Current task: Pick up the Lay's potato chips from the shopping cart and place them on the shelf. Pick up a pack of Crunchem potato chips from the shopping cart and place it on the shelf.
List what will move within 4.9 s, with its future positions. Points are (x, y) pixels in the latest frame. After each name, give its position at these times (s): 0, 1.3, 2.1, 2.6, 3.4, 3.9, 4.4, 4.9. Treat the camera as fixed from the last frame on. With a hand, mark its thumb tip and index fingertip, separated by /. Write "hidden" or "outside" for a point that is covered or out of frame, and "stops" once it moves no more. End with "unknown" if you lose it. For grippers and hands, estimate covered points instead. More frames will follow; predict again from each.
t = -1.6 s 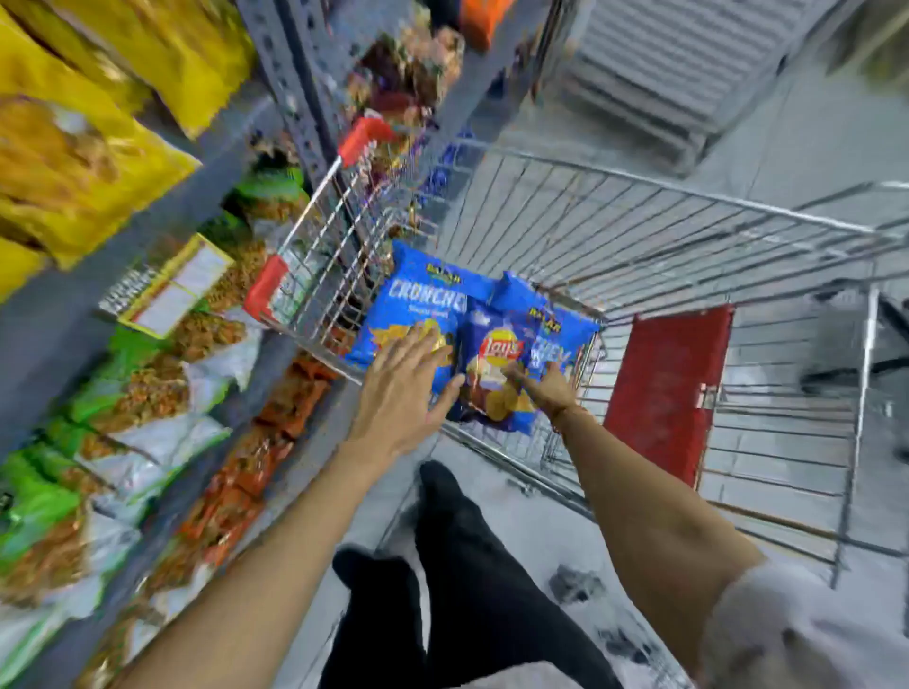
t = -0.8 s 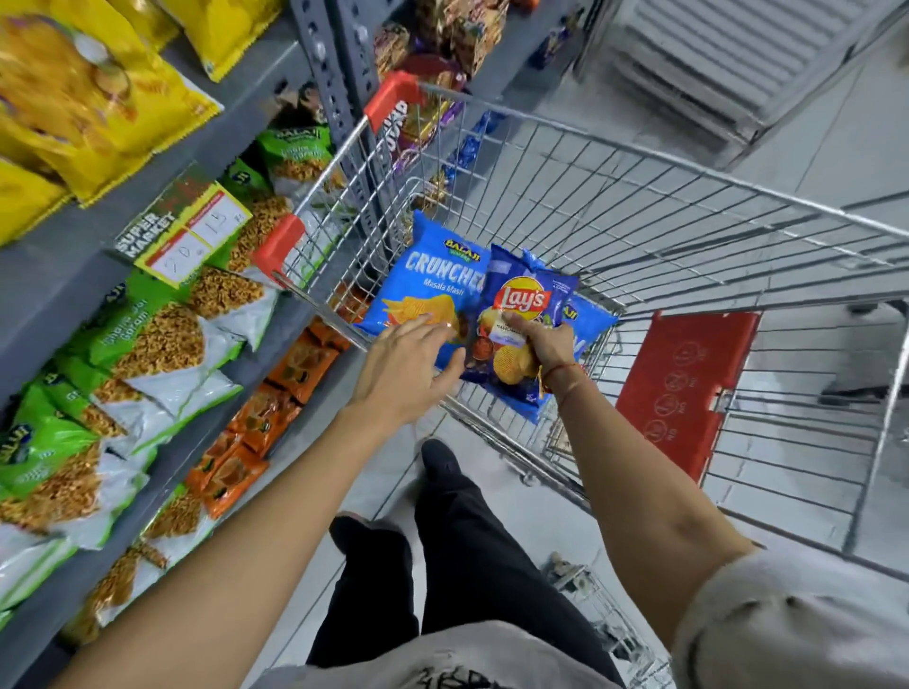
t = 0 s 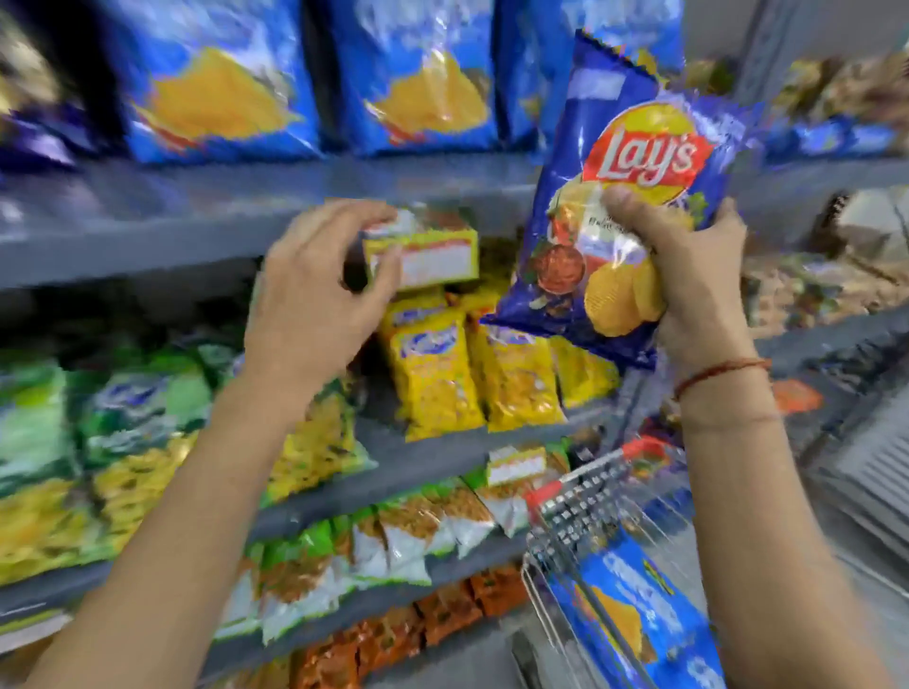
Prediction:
dark blue Lay's chips bag: (625, 206) outside hidden hidden hidden hidden hidden hidden
blue Balaji Crunchem chips bag: (625, 604) (625, 604) (625, 604) (625, 604) (640, 610) (699, 546) (782, 323) (644, 15)
left hand: (391, 245)/(387, 216) outside (532, 428)/(528, 419) (639, 570)/(629, 549) (627, 554)/(604, 576) (676, 492)/(640, 509) (728, 290)/(717, 298) (572, 12)/(564, 20)
right hand: (603, 197)/(647, 173) outside (610, 409)/(620, 409) (678, 630)/(673, 655) (646, 602)/(665, 627) (705, 558)/(720, 570) (779, 346)/(820, 330) (657, 42)/(694, 9)

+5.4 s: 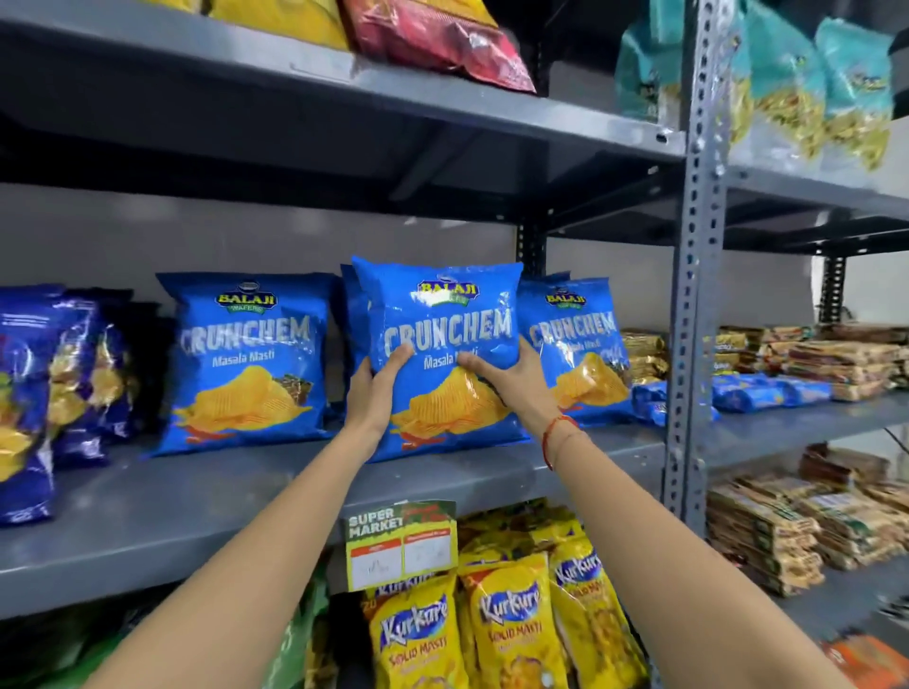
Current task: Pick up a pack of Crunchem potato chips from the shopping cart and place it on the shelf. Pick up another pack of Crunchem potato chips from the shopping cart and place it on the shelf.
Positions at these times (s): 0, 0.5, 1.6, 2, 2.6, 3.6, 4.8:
blue Balaji Crunchem chips bag: (440, 355) (397, 366) stops
blue Balaji Crunchem chips bag: outside outside outside outside outside (525, 397) (241, 376)
left hand: (415, 341)/(401, 345) (433, 369)/(408, 344) outside outside outside (499, 435)/(468, 389) (200, 400)/(151, 377)
right hand: (458, 359)/(477, 338) (518, 376)/(550, 358) outside outside outside (552, 414)/(571, 384) (260, 357)/(337, 332)

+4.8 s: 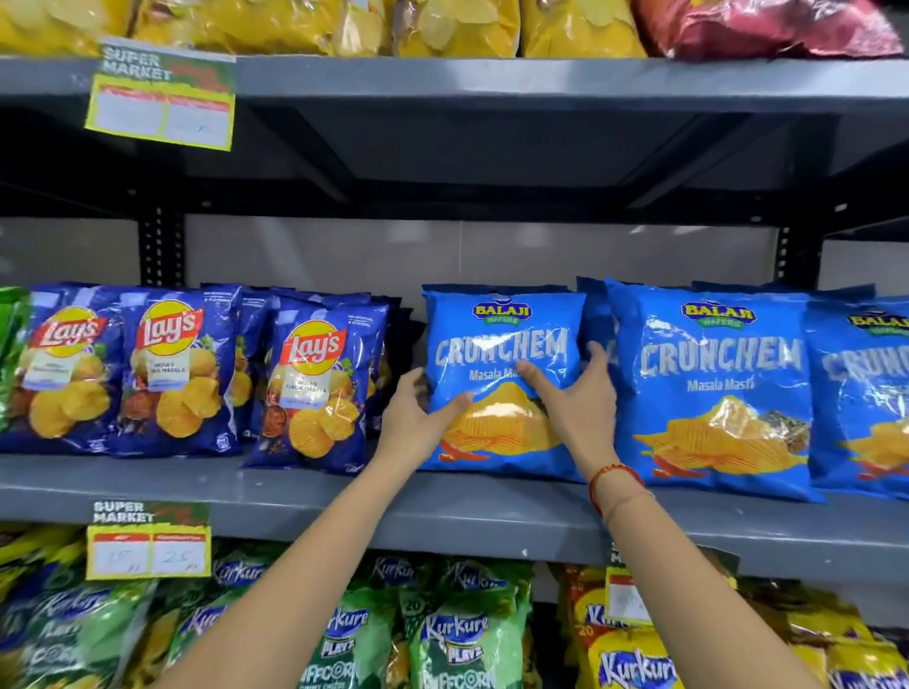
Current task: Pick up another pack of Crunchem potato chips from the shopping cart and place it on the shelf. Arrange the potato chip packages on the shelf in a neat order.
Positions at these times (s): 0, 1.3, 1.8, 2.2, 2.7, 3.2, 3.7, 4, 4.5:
dark blue Lay's chips bag: (318, 381) (301, 374) stops
blue Balaji Crunchem chips bag: (714, 386) (714, 386) (714, 386) (714, 386) (714, 386) (714, 386) (714, 386) (742, 386) (752, 384)
left hand: (470, 396)/(429, 370) (304, 508)/(296, 494) (312, 502)/(299, 489) (424, 423)/(408, 407) (501, 376)/(466, 351) (498, 376)/(445, 341) (669, 359)/(627, 319) (701, 360)/(623, 343) (704, 382)/(625, 345)
right hand: (518, 362)/(582, 344) (281, 426)/(331, 389) (395, 356)/(429, 335) (528, 376)/(576, 359) (519, 376)/(541, 357) (534, 375)/(577, 348) (768, 335)/(806, 331) (780, 339)/(785, 363) (781, 351)/(767, 371)

